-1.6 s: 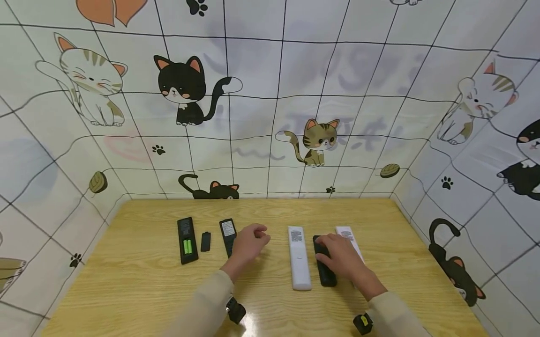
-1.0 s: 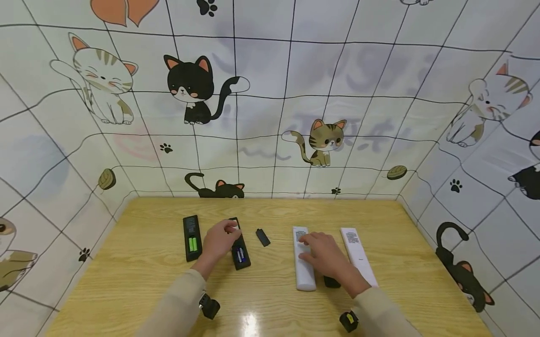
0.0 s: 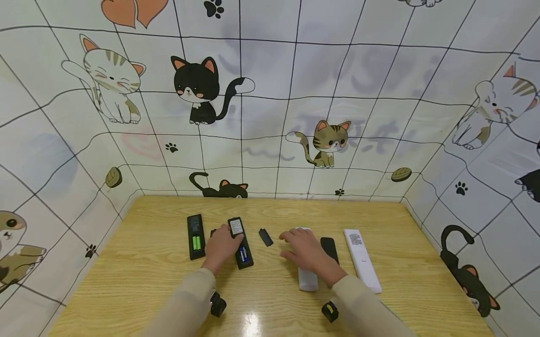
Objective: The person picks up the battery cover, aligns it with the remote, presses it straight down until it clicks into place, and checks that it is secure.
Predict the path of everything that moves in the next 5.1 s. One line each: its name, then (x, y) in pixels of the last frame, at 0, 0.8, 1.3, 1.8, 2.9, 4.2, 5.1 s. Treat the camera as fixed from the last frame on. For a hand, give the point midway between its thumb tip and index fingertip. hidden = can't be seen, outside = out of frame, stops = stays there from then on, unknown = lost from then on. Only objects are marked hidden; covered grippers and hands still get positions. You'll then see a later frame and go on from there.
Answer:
black remote with white label and blue batteries: (241, 242) (241, 242) (241, 242) (241, 241) (241, 242) (250, 236) (268, 241)
black battery cover: (266, 237) (266, 237) (266, 237) (264, 236) (265, 236) (273, 240) (288, 241)
left hand: (238, 233) (240, 234) (240, 234) (241, 234) (241, 232) (250, 222) (268, 226)
right hand: (284, 247) (277, 240) (272, 237) (268, 235) (265, 236) (275, 236) (290, 238)

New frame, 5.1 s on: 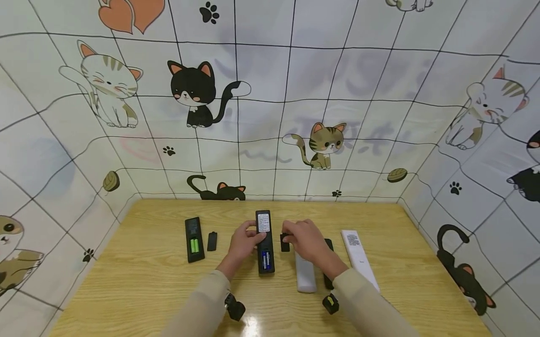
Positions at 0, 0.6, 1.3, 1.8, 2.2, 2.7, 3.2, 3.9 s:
black remote with white label and blue batteries: (265, 242) (272, 250) stops
black battery cover: (285, 242) (291, 247) (281, 257) (273, 261) (272, 265) (272, 270) stops
left hand: (265, 228) (274, 236) stops
right hand: (287, 239) (292, 243) (282, 253) (275, 257) (274, 260) stops

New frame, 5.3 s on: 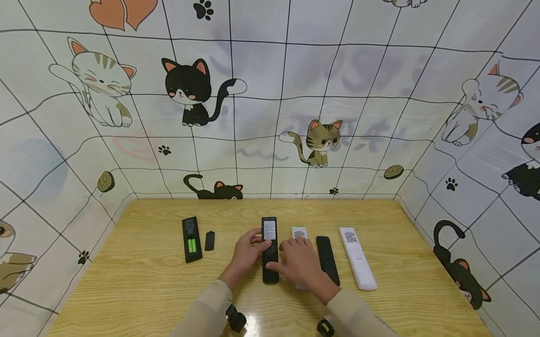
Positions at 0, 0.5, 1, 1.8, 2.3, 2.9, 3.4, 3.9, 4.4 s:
left hand: (272, 235) (271, 236) (272, 236) (272, 235) (273, 236) (273, 236) (274, 236) (277, 242) (279, 246)
right hand: (278, 259) (277, 262) (277, 262) (276, 260) (276, 260) (276, 261) (283, 256) (303, 247) (307, 247)

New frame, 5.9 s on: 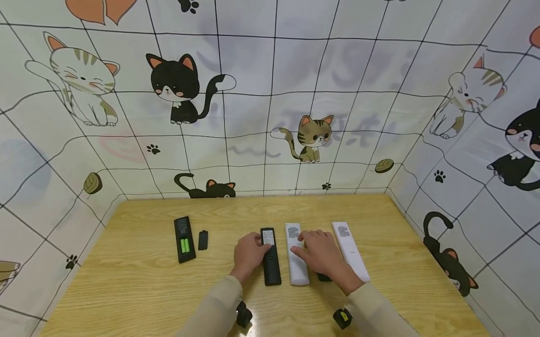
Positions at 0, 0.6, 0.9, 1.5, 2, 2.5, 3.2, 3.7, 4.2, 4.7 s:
black battery cover: (202, 241) (202, 241) (202, 241) (202, 241) (202, 241) (202, 241) (202, 239) (204, 240) (207, 242) (214, 242)
left hand: (269, 241) (254, 233) (237, 230) (191, 226) (175, 232) (178, 230) (181, 231) stops
right hand: (299, 245) (289, 247) (272, 250) (245, 254) (227, 247) (213, 239) (204, 236) (206, 240) (210, 240) (217, 238)

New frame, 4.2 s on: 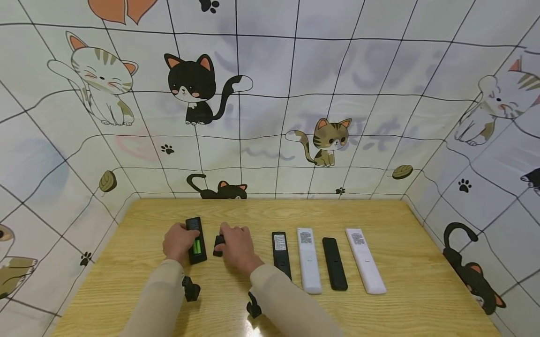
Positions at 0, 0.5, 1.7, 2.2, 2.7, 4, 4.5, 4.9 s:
black remote with green batteries: (196, 241) (198, 239) (249, 244) (256, 249) stops
black battery cover: (219, 245) (227, 246) (273, 248) (278, 250) (273, 256) (257, 264) stops
left hand: (193, 231) (196, 229) (249, 230) (257, 235) stops
right hand: (221, 243) (229, 241) (273, 241) (279, 246) (274, 248) (256, 255) stops

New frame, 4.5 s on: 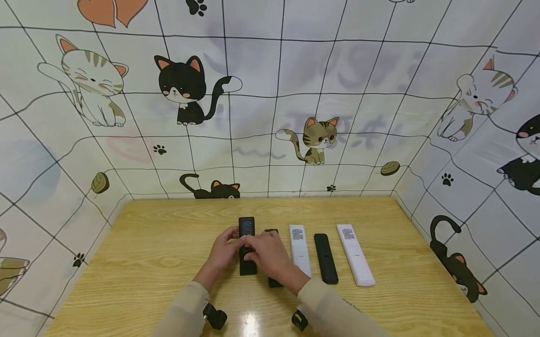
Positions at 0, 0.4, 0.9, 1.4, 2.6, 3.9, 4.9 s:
right hand: (248, 253) (249, 252) (248, 252) (253, 243) (253, 254) stops

